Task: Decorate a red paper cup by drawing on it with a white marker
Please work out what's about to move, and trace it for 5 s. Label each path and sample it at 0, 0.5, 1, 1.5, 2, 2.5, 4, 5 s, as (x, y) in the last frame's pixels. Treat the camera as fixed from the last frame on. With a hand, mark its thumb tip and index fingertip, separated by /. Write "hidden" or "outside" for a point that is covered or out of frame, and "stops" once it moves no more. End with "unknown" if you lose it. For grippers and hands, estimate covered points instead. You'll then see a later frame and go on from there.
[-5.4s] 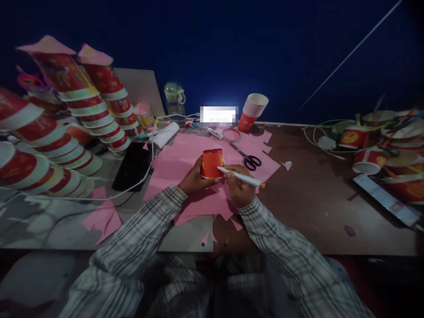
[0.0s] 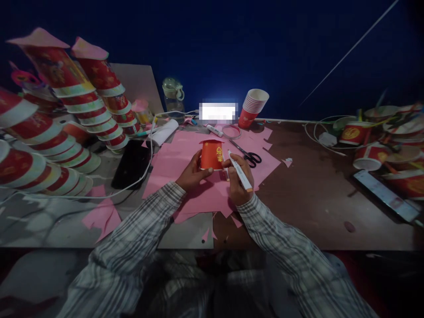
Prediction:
white marker with an orange end: (240, 172) (238, 176) (237, 177) (237, 177) (239, 176) (238, 177) (235, 179) (235, 180)
right hand: (231, 168)/(230, 155) (227, 172)/(225, 158) (227, 172)/(226, 159) (227, 173)/(225, 159) (229, 172)/(221, 163) (227, 172)/(221, 165) (225, 175)/(218, 168) (225, 175)/(218, 168)

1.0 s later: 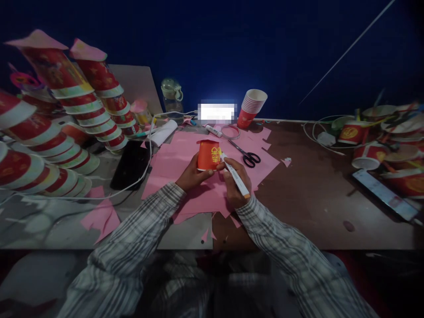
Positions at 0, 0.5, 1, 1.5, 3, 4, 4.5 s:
right hand: (226, 172)/(224, 159) (226, 173)/(223, 159) (228, 172)/(220, 163) (226, 172)/(220, 165) (224, 175)/(217, 168) stops

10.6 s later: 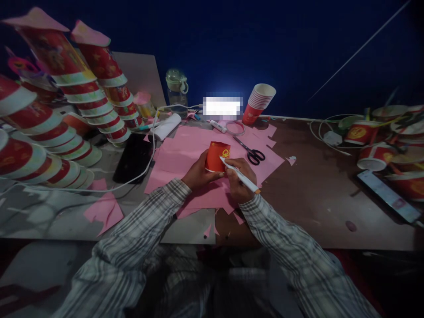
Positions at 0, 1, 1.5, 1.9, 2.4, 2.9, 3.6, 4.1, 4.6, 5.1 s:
red paper cup with yellow lettering and a pink top: (217, 157) (215, 153) (214, 149) (213, 146) (215, 148) (212, 147) (209, 145) (208, 146) (211, 148) (213, 151)
white marker with an orange end: (240, 175) (245, 174) (241, 169) (243, 173) (241, 174) (244, 169) (250, 162) (240, 160) (254, 172) (240, 175)
right hand: (230, 170)/(224, 162) (233, 166)/(236, 150) (228, 166)/(234, 148) (228, 170)/(237, 150) (226, 174)/(232, 154) (232, 167)/(242, 148) (240, 155)/(238, 146) (232, 159)/(236, 143) (248, 164)/(233, 161) (229, 169)/(221, 163)

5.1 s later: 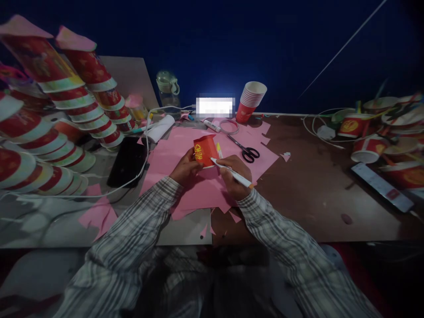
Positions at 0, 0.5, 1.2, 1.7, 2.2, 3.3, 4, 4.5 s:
red paper cup with yellow lettering and a pink top: (206, 151) (206, 151) (205, 150) (206, 151) (207, 152) (206, 151) (196, 144) (196, 144)
white marker with an orange end: (233, 173) (233, 173) (236, 172) (240, 170) (240, 172) (251, 158) (239, 174) (234, 183)
left hand: (205, 165)/(205, 147) (205, 165)/(205, 147) (204, 164)/(204, 147) (204, 164)/(205, 149) (206, 165)/(207, 149) (203, 164)/(204, 148) (198, 156)/(194, 144) (199, 156)/(195, 144)
right hand: (221, 168)/(214, 162) (222, 167)/(213, 165) (228, 165)/(218, 163) (232, 165)/(220, 162) (228, 165)/(219, 161) (242, 153)/(241, 141) (228, 167)/(229, 179) (217, 184)/(223, 188)

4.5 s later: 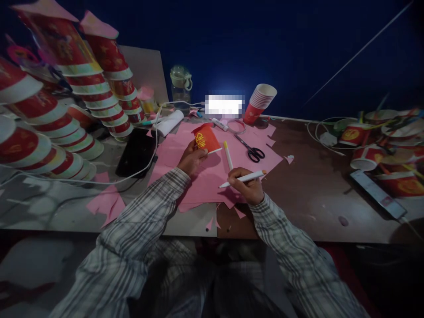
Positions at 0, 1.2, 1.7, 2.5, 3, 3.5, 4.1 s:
red paper cup with yellow lettering and a pink top: (206, 140) (207, 139) (213, 152) (213, 150) (213, 151) (209, 150) (208, 143)
white marker with an orange end: (243, 178) (274, 192) (267, 167) (255, 156) (241, 160) stops
left hand: (209, 151)/(204, 140) (209, 151)/(205, 140) (215, 161)/(208, 139) (212, 163)/(207, 142) (209, 163)/(209, 148) (215, 158)/(207, 145) (211, 149)/(204, 140)
right hand: (227, 178)/(230, 184) (261, 187)/(257, 197) (258, 163)/(246, 158) (243, 152)/(247, 139) (230, 159)/(235, 143) stops

